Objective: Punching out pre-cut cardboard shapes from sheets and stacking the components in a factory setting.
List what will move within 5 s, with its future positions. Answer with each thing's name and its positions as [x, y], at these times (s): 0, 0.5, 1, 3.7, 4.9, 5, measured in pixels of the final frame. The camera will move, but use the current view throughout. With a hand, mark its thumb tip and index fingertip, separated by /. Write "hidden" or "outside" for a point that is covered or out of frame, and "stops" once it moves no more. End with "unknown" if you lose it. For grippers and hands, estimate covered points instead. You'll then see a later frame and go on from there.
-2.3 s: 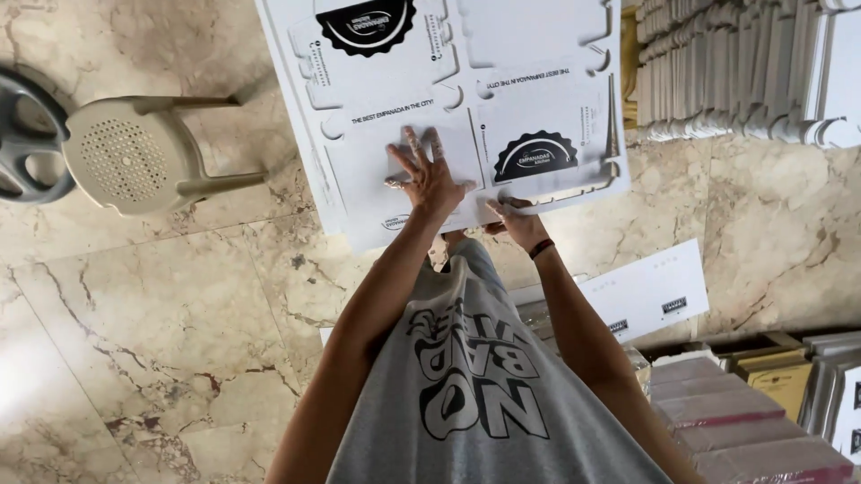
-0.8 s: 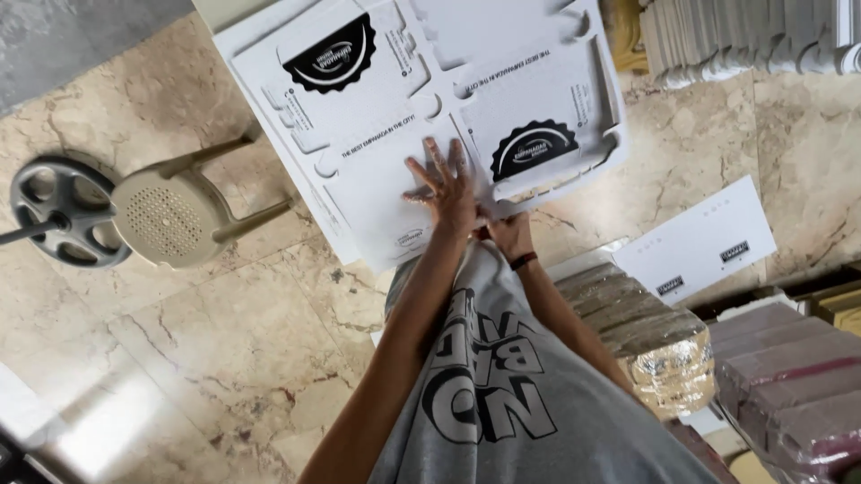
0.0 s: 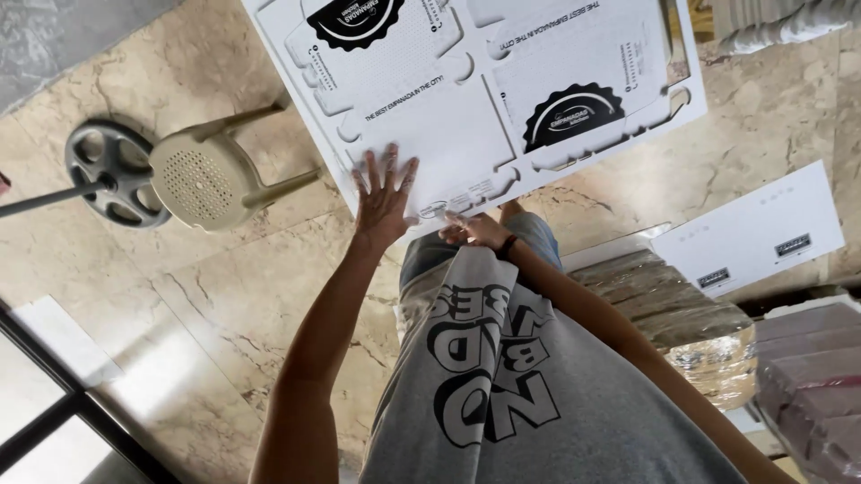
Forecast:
white die-cut cardboard frame: [478, 67] [483, 75] [489, 79] [487, 49] [473, 58] [470, 47]
printed white cardboard box blanks: [401, 94] [407, 95] [411, 92] [407, 77] [395, 96] [399, 96]
left hand: [417, 223]/[416, 160] [407, 205]/[424, 153] [406, 209]/[422, 149] [410, 139]/[359, 103] [358, 179]/[321, 154] [356, 170]/[317, 134]
right hand: [450, 217]/[444, 228] [422, 231]/[421, 230] [405, 240]/[405, 235] [500, 411]/[502, 409] [668, 34]/outside [666, 9]/outside

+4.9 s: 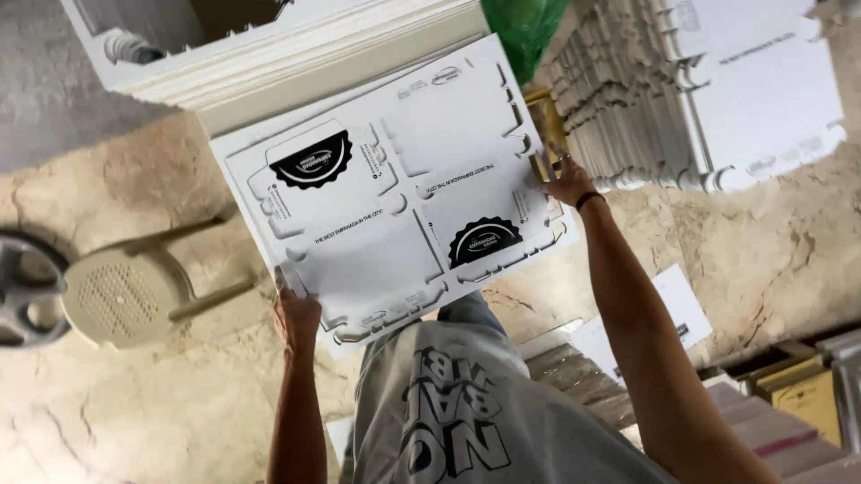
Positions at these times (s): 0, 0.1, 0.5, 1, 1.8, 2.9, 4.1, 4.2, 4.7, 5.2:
white die-cut cardboard frame: [406, 196] [404, 190] [422, 202] [429, 194] [414, 203] [459, 183] outside outside outside outside
printed white cardboard box blanks: [343, 223] [346, 224] [358, 235] [351, 228] [349, 225] [373, 219] [362, 216] stops
left hand: [308, 293]/[274, 271] [307, 285]/[273, 255] [306, 272]/[294, 247] [278, 260]/[274, 232] [283, 257]/[282, 227] [315, 257]/[317, 218] outside outside outside [90, 55]/outside
right hand: [542, 187]/[552, 142] [537, 174]/[547, 136] [549, 155]/[519, 141] [578, 122]/[553, 107] [553, 158]/[544, 132] [620, 125]/[594, 97] outside outside outside outside

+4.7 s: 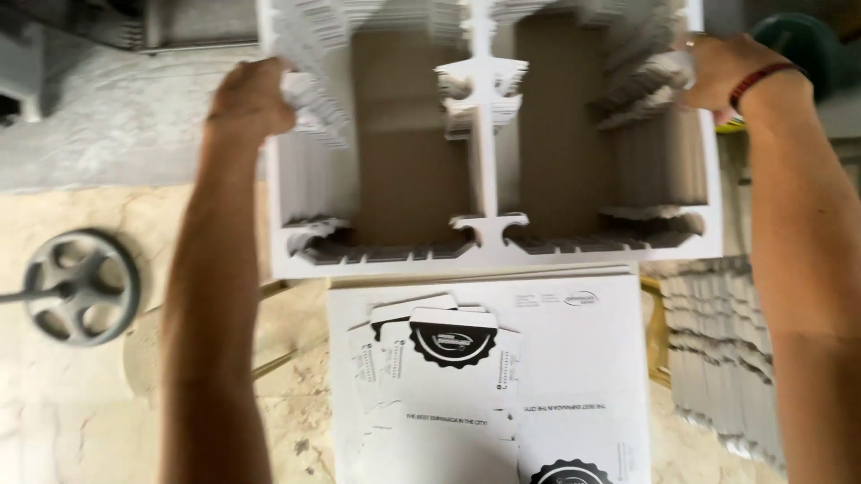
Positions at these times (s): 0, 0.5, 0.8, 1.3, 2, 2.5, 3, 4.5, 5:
white die-cut cardboard frame: [482, 81] [504, 233] stops
printed white cardboard box blanks: [444, 410] [444, 410] [448, 411] [434, 400] [439, 439] [416, 438] [761, 476] outside outside
pre-cut white cardboard sheet with two side-by-side logos: [531, 397] [531, 397] [531, 397] [531, 397] [531, 397] [531, 397] [531, 397] [531, 397] [490, 367]
left hand: [282, 111]/[295, 72] [277, 297]/[206, 283] [415, 465]/[369, 451] [402, 408]/[373, 368] [360, 374]/[372, 354] [337, 400]/[339, 352] [740, 420]/[730, 370] [580, 413]/[563, 393] [360, 468]/[346, 454]
right hand: [691, 97]/[677, 52] [721, 246]/[760, 221] [515, 411]/[530, 364] [535, 450]/[546, 449] outside outside outside outside [639, 449]/[645, 443]

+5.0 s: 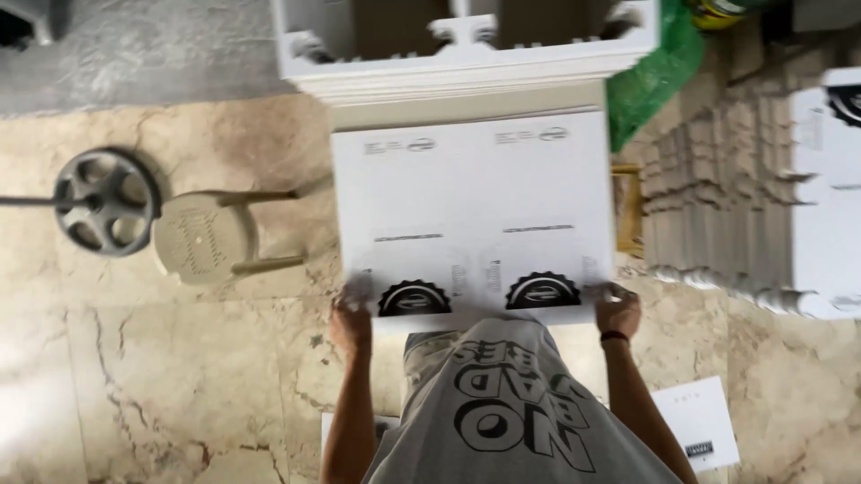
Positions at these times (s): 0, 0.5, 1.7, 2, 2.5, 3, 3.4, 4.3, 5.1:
pre-cut white cardboard sheet with two side-by-side logos: [474, 222] [466, 221] [466, 230] [472, 255] [478, 248] [477, 243] [470, 238] [471, 238] [480, 257]
left hand: [362, 301]/[350, 292] [393, 297]/[349, 278] [338, 310]/[334, 288] [347, 342]/[346, 323] [559, 300]/[541, 251] [566, 285]/[587, 242] [567, 254]/[573, 202] [529, 289]/[551, 241] [517, 316]/[528, 245]
right hand: [603, 289]/[609, 286] [608, 290]/[611, 287] [586, 312]/[579, 318] [589, 320]/[593, 331] [597, 325]/[596, 336] [598, 306]/[601, 324] [606, 250]/[591, 274] [603, 333]/[598, 340] [514, 345]/[505, 341]

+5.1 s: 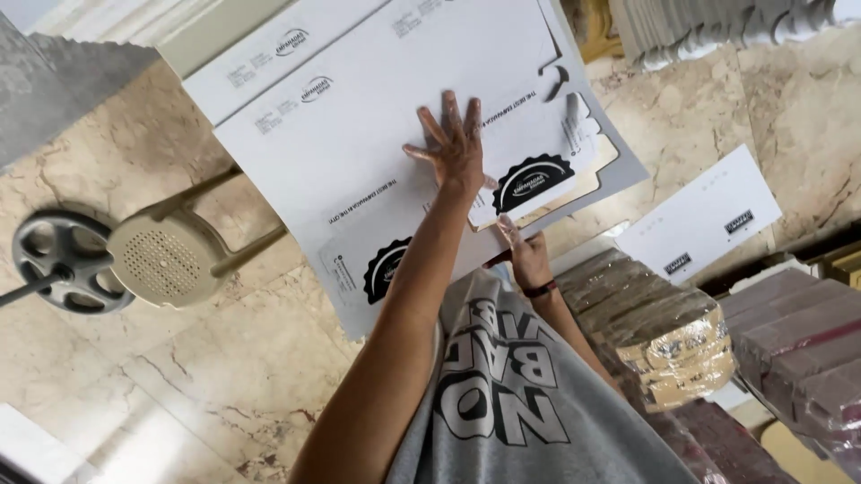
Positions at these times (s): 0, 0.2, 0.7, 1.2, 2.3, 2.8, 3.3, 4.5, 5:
pre-cut white cardboard sheet with two side-by-side logos: [424, 141] [422, 143] [426, 139] [421, 138] [432, 136] [427, 153] [429, 157] [418, 121] [406, 135]
left hand: [496, 187]/[474, 99] [485, 180]/[473, 104] [419, 241]/[429, 181] [431, 249]/[429, 181] [422, 199]/[410, 132] [390, 260]/[379, 189] [375, 247]/[373, 198] [307, 241]/[334, 245] [296, 225]/[322, 233]
right hand: [503, 220]/[494, 220] [490, 236]/[488, 250] [445, 256]/[459, 249] [436, 263]/[449, 258] [458, 258]/[452, 222] [421, 262]/[421, 266] [368, 292]/[370, 283] [337, 233]/[352, 245] [300, 218]/[335, 237]

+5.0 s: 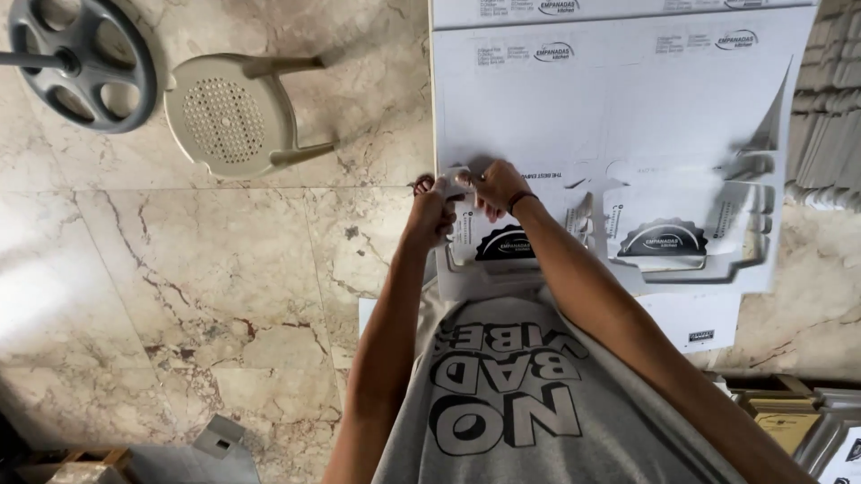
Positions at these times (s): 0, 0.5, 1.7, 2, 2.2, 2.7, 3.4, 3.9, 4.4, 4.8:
pre-cut white cardboard sheet with two side-by-side logos: [608, 159] [600, 152] [588, 162] [597, 148] [601, 148] [606, 151] [602, 152] [603, 144] [599, 130] [612, 147]
left hand: [439, 176]/[458, 196] [440, 166]/[465, 204] [470, 242]/[429, 213] [584, 169]/[564, 110] [578, 165]/[563, 106] [579, 165]/[571, 149] [596, 171]/[614, 194] [622, 167]/[640, 201] [634, 160]/[646, 182] [642, 164]/[645, 188]
right hand: [457, 175]/[476, 209] [465, 183]/[478, 201] [592, 214]/[590, 232] [600, 187]/[581, 206] [610, 183]/[595, 208] [621, 191]/[600, 212] [627, 170]/[643, 198] [632, 168]/[635, 189] [622, 167]/[626, 185] [631, 159]/[640, 190]

